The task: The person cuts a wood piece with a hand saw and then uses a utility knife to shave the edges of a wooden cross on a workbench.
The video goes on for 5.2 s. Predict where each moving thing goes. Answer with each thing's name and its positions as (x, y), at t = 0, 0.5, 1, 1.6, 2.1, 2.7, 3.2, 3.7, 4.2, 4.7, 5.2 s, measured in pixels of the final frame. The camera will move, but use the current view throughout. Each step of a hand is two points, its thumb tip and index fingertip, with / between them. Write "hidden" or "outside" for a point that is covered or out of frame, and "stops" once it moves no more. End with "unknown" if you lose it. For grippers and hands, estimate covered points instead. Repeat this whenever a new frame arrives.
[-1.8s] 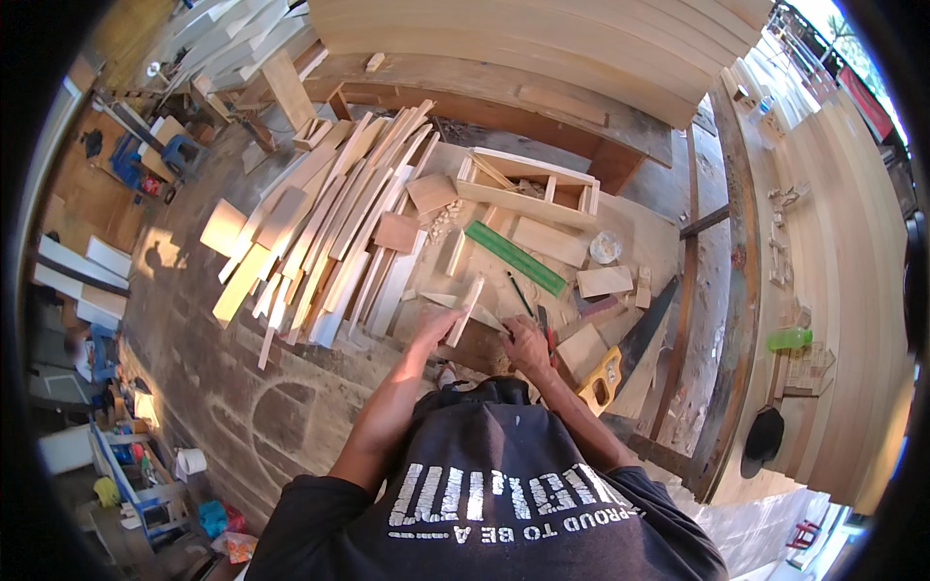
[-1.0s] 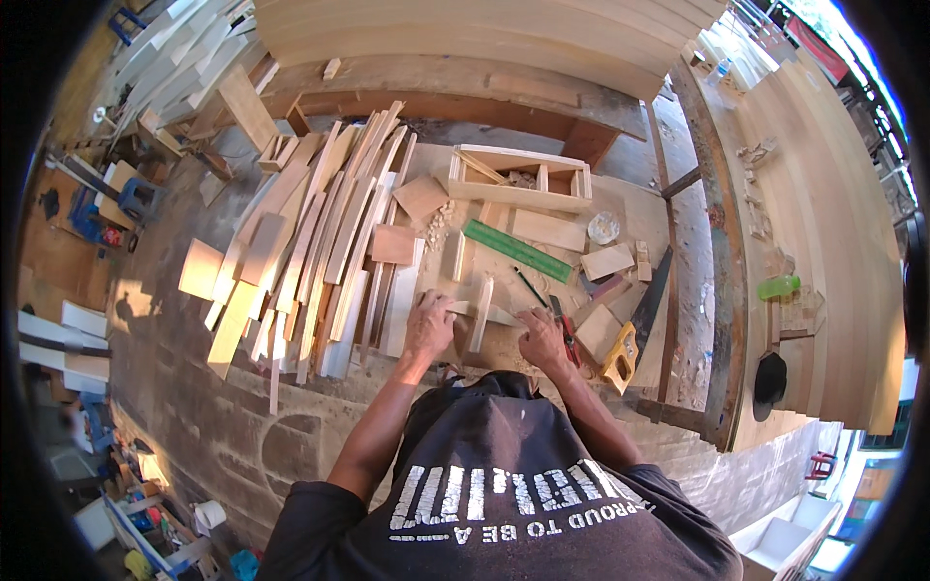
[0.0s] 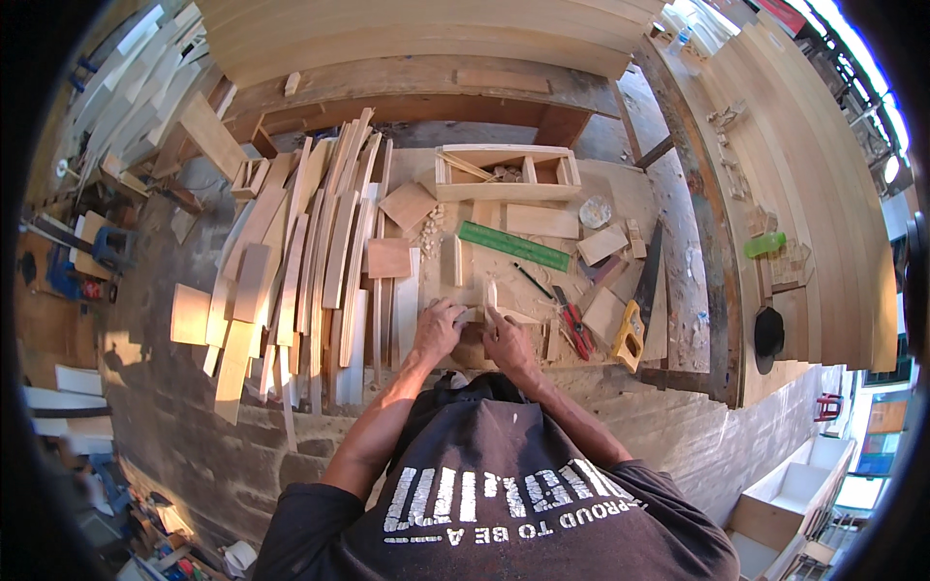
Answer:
flat tapered wood piece: (480, 314) (477, 314) (480, 314) (480, 314) (480, 314) (494, 317) (488, 312) (516, 284) (524, 287) (506, 311) (509, 327)
narrow wooden block: (491, 301) (491, 305) (488, 319) (488, 319) (488, 319) (476, 311) (458, 319) (447, 298) (453, 287) (435, 307) (435, 307)
left hand: (463, 323)/(464, 309) (461, 325)/(460, 305) (425, 314)/(420, 318) outside outside (475, 327)/(461, 314) (464, 325)/(447, 316) (457, 319)/(442, 310) (478, 305)/(463, 297) (480, 292)/(476, 295) (480, 329)/(468, 323)
right hand: (485, 333)/(491, 304) (483, 331)/(491, 303) (526, 320)/(530, 303) (549, 326)/(548, 315) (569, 332)/(566, 322) (512, 333)/(510, 314) (517, 322)/(514, 309) (540, 318)/(542, 314) (545, 331)/(545, 335) (556, 330)/(563, 317) (567, 319)/(577, 312)

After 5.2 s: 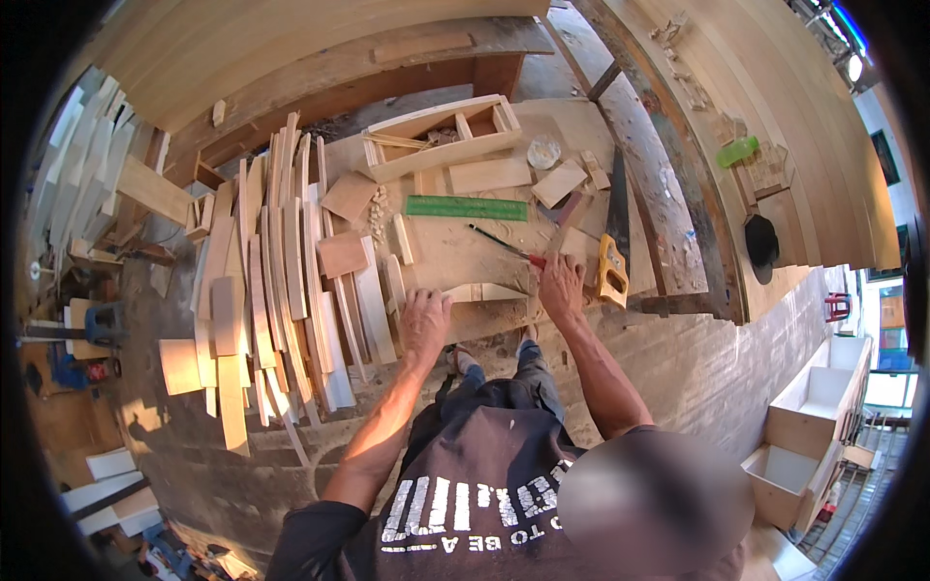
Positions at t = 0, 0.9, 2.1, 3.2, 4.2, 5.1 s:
flat tapered wood piece: (480, 292) (514, 280) (640, 262) stops
hand saw with yellow handle: (616, 235) (623, 237) (665, 325) (658, 341) (660, 285) (663, 299)
left hand: (451, 301)/(439, 297) (488, 303)/(483, 279) (618, 269)/(617, 259) (605, 272)/(614, 254) (615, 272)/(624, 254) (609, 264)/(615, 257)
right hand: (540, 269)/(550, 259) (600, 297)/(614, 261) (655, 372)/(661, 355) (653, 395)/(656, 377) (651, 326)/(656, 307) (655, 346)/(659, 329)

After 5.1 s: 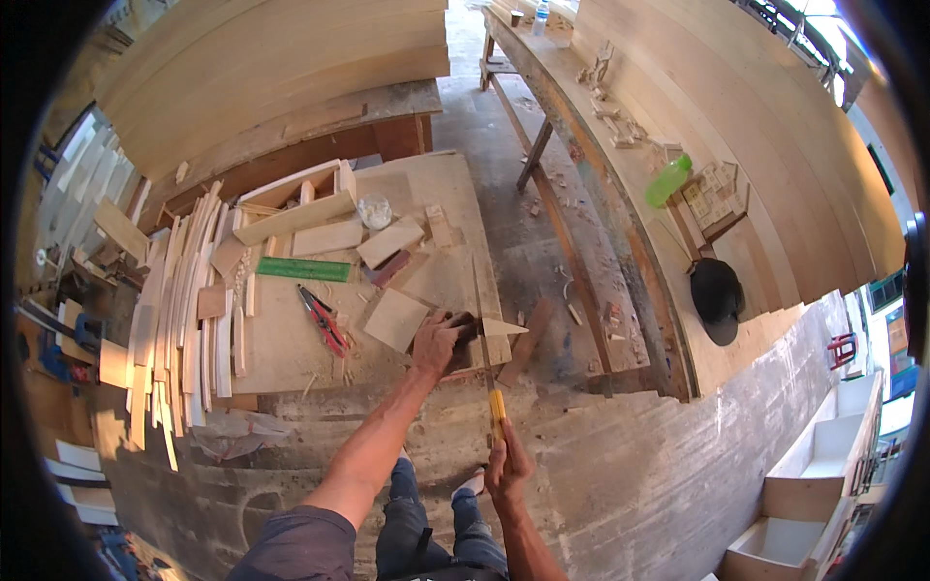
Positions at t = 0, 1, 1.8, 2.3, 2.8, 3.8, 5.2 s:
flat tapered wood piece: (491, 327) (496, 324) (491, 325) (491, 321) (488, 313) (508, 322) (511, 322)
hand saw with yellow handle: (488, 370) (491, 345) (489, 363) (501, 422) (531, 449) (499, 332) (505, 365)
right hand: (499, 431)/(506, 410) (499, 416)/(505, 396) (500, 435)/(505, 413) (516, 497)/(523, 476) (544, 528)/(557, 504) (507, 388)/(516, 369) (519, 431)/(526, 410)

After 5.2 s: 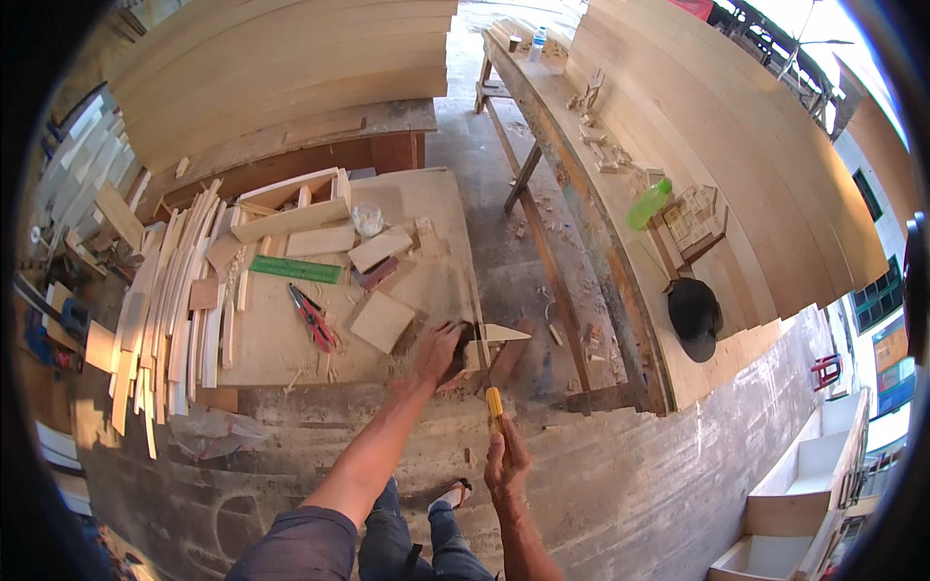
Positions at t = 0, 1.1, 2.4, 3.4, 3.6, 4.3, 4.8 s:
hand saw with yellow handle: (487, 370) (496, 384) (494, 349) (494, 390) (492, 346) (495, 387) (490, 372)
right hand: (498, 434)/(505, 414) (508, 442)/(512, 426) (502, 402)/(507, 385) (503, 431)/(511, 413) (500, 410)/(508, 393) (499, 429)/(508, 411) (494, 431)/(503, 412)

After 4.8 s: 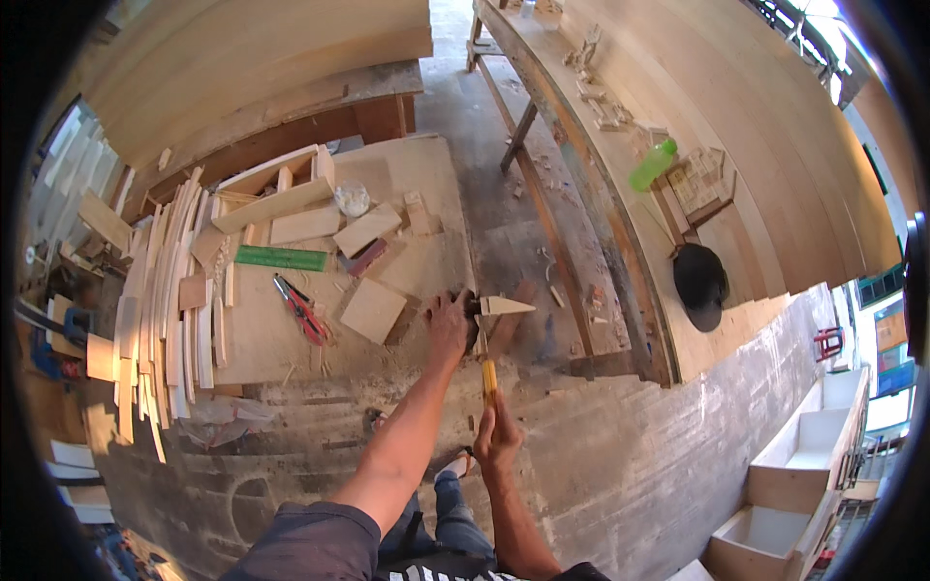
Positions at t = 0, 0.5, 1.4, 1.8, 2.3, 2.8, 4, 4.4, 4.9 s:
flat tapered wood piece: (496, 305) (495, 297) (495, 301) (492, 296) (456, 303) (329, 268) (498, 304) (499, 305) (504, 316)
hand saw with yellow handle: (485, 352) (514, 377) (499, 348) (510, 416) (579, 385) (453, 314) (498, 304) (483, 309) (491, 323)
left hand: (466, 312)/(465, 293) (469, 298)/(464, 284) (470, 313)/(460, 287) (475, 303)/(462, 286) (441, 321)/(426, 316) (325, 294)/(305, 293) (468, 303)/(468, 292) (468, 309)/(466, 298) (469, 322)/(470, 306)
right hand: (492, 413)/(500, 393) (529, 449)/(534, 429) (507, 405)/(515, 384) (526, 492)/(531, 473) (584, 470)/(594, 449) (455, 365)/(466, 342) (498, 364)/(510, 347) (490, 366)/(499, 348) (498, 374)/(508, 354)

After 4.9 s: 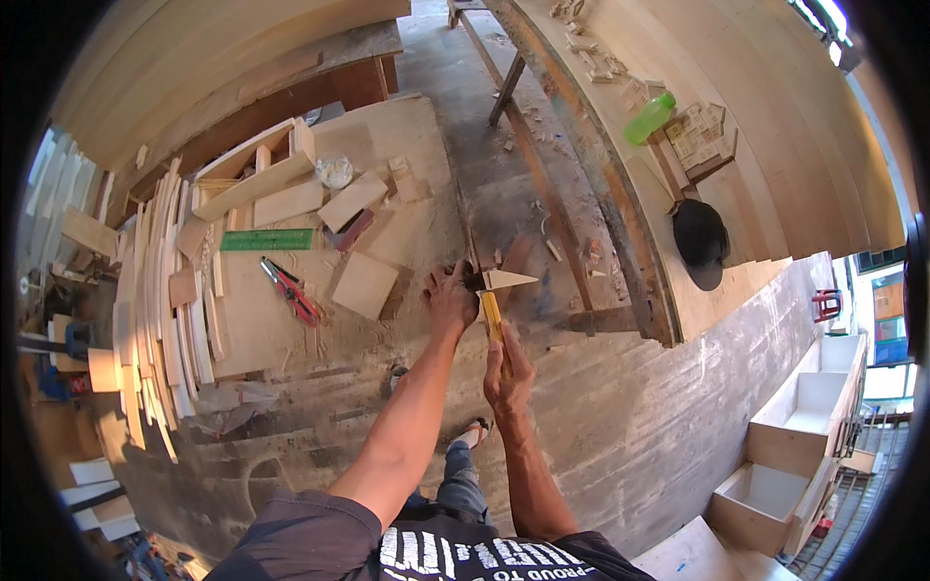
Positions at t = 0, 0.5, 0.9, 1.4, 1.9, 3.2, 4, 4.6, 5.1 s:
flat tapered wood piece: (498, 279) (499, 277) (492, 268) (494, 269) (492, 267) (249, 318) (265, 289) (238, 292) (246, 292)
hand saw with yellow handle: (485, 290) (497, 311) (499, 358) (497, 329) (502, 379) (367, 220) (347, 230) stops
red utility knife: (289, 283) (289, 283) (289, 283) (289, 283) (289, 283) (289, 283) (301, 306) (236, 319) (245, 322)
left hand: (463, 288)/(462, 270) (461, 292)/(459, 268) (458, 281)/(455, 255) (459, 283)/(453, 255) (460, 276)/(456, 251) (268, 332)/(259, 325) (275, 310)/(269, 307) (254, 312)/(271, 325) (259, 317)/(284, 326)
right hand: (496, 343)/(505, 321) (503, 377)/(505, 359) (509, 396)/(511, 379) (500, 387)/(505, 367) (507, 423)/(512, 404) (369, 295)/(370, 273) (310, 320)/(316, 319) (261, 360)/(262, 342) (269, 357)/(269, 345)

